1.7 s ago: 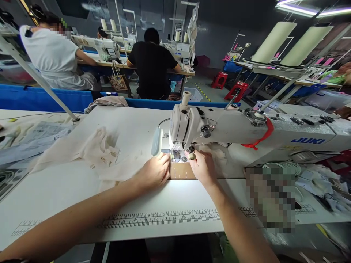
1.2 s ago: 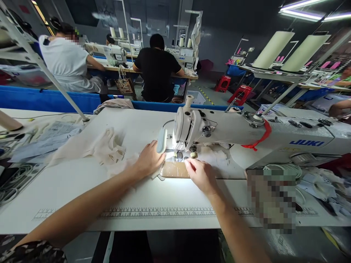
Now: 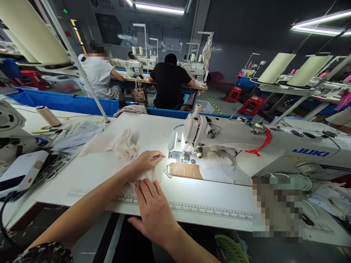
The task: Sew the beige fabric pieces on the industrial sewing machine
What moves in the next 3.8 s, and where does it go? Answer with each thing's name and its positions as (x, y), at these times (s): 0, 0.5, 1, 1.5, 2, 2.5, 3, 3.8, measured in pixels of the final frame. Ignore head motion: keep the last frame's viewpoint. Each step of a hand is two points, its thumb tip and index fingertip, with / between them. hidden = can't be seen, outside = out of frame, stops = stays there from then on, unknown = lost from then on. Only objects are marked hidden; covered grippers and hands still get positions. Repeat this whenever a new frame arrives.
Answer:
sheer beige fabric assembly: (141, 179) (153, 180) (153, 179) (153, 180) stops
left hand: (163, 158)/(165, 159) (180, 165)/(174, 166) (181, 165)/(175, 169) (182, 164)/(176, 167) (182, 164)/(176, 166) (176, 164)/(176, 165) (177, 164)/(176, 165) (179, 163)/(176, 166)
right hand: (125, 218)/(135, 187) (154, 205)/(152, 193) (178, 163)/(179, 165) (179, 162)/(180, 167) (180, 164)/(182, 168) (184, 165)/(182, 169) (184, 165)/(182, 167) (181, 166)/(184, 171)

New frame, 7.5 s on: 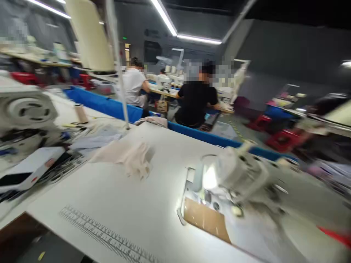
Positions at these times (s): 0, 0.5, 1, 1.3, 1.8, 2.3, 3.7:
small off-white fabric piece: hidden hidden hidden (254, 251) outside (189, 219) (198, 210)

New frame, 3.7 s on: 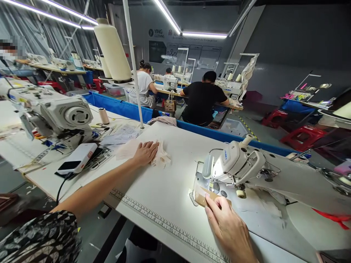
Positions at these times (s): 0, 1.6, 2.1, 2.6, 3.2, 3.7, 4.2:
small off-white fabric piece: (207, 194) (214, 197) (213, 196) (213, 196) (214, 191) stops
sheer beige fabric panel: hidden (179, 193) (180, 193) (180, 199) (175, 200) (174, 200) (176, 196)
left hand: (155, 149)/(158, 143) (205, 190)/(202, 192) (205, 191)/(202, 192) (205, 199)/(210, 202) (207, 199)/(206, 196) (208, 196)/(206, 193) (207, 196)/(209, 192)
right hand: (208, 207)/(205, 199) (217, 207)/(212, 197) (216, 207)/(210, 197) (212, 205)/(209, 199) (221, 201)/(217, 193) (224, 203)/(219, 196) (229, 189)/(227, 196)

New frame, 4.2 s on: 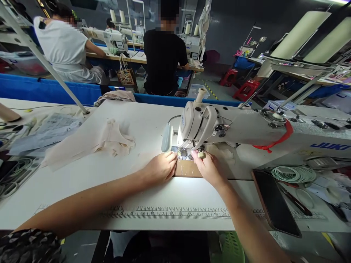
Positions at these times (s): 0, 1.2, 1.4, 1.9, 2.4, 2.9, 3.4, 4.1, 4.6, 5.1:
small off-white fabric piece: (184, 157) (173, 155) (173, 165) (167, 169) (165, 168) (165, 170) (165, 170) (179, 168) (181, 165) (181, 165)
sheer beige fabric panel: (141, 181) (137, 174) (146, 183) (108, 184) (110, 181) stops
sheer beige fabric panel: hidden hidden hidden hidden (85, 148) (85, 148) (87, 145) (142, 203) (140, 202) (140, 199)
left hand: (176, 166)/(179, 161) (159, 153)/(152, 159) (164, 165)/(158, 172) (119, 165)/(119, 168) (122, 137)/(124, 140) (127, 142)/(128, 143) (108, 126)/(111, 128) (175, 165)/(174, 167) (172, 163)/(172, 167) (172, 163)/(171, 166)
right hand: (194, 152)/(194, 158) (178, 167)/(177, 166) (171, 168)/(177, 166) (176, 165)/(177, 171) (183, 168)/(181, 166) (188, 168)/(184, 166) (196, 168)/(192, 168) (178, 175)/(178, 172) (189, 170)/(184, 170) (186, 172)/(179, 166)

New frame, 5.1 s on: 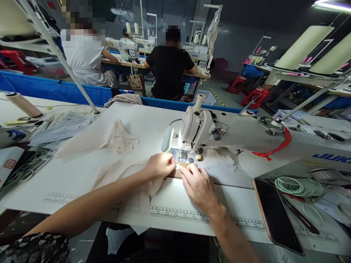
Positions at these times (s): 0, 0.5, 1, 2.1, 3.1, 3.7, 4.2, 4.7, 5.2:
small off-white fabric piece: (180, 167) (181, 167) (182, 162) (185, 160) (183, 159) (149, 234) (161, 249) hidden hidden
sheer beige fabric panel: (112, 174) (112, 174) (118, 174) (121, 169) (122, 168) (102, 200) (102, 252) hidden hidden
sheer beige fabric panel: (138, 196) (138, 200) (141, 195) (144, 190) (142, 184) (118, 202) (114, 252) hidden hidden
left hand: (172, 164)/(170, 167) (174, 172)/(176, 174) (173, 175)/(177, 168) (175, 169)/(175, 166) (174, 164)/(179, 161) (141, 180)/(133, 185) (108, 242)/(99, 248) (113, 239)/(120, 224) (213, 169)/(216, 166)
right hand: (185, 174)/(179, 168) (183, 176)/(178, 173) (192, 169)/(184, 163) (194, 154)/(194, 162) (193, 157)/(194, 165) (148, 229)/(142, 214) (168, 234)/(168, 239) (171, 246)/(164, 237) (224, 163)/(221, 161)

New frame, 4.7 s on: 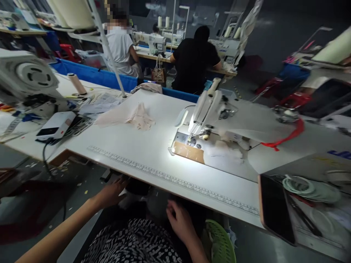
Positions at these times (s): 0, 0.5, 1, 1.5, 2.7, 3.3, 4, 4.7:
small off-white fabric piece: hidden hidden (218, 156) (223, 154) (222, 157) (190, 148) (182, 148) (181, 147)
left hand: (126, 193)/(132, 185) (219, 155)/(223, 152) (218, 147)/(220, 143) (223, 144)/(224, 146) (226, 144)/(227, 147) (184, 144)/(188, 149) (165, 138)/(169, 138) (150, 111)/(146, 116)
right hand: (170, 211)/(165, 203) (232, 154)/(229, 152) (230, 156)/(228, 157) (235, 152)/(233, 156) (231, 154)/(229, 155) (227, 148)/(225, 145) (182, 151)/(181, 149) (184, 151)/(182, 149)

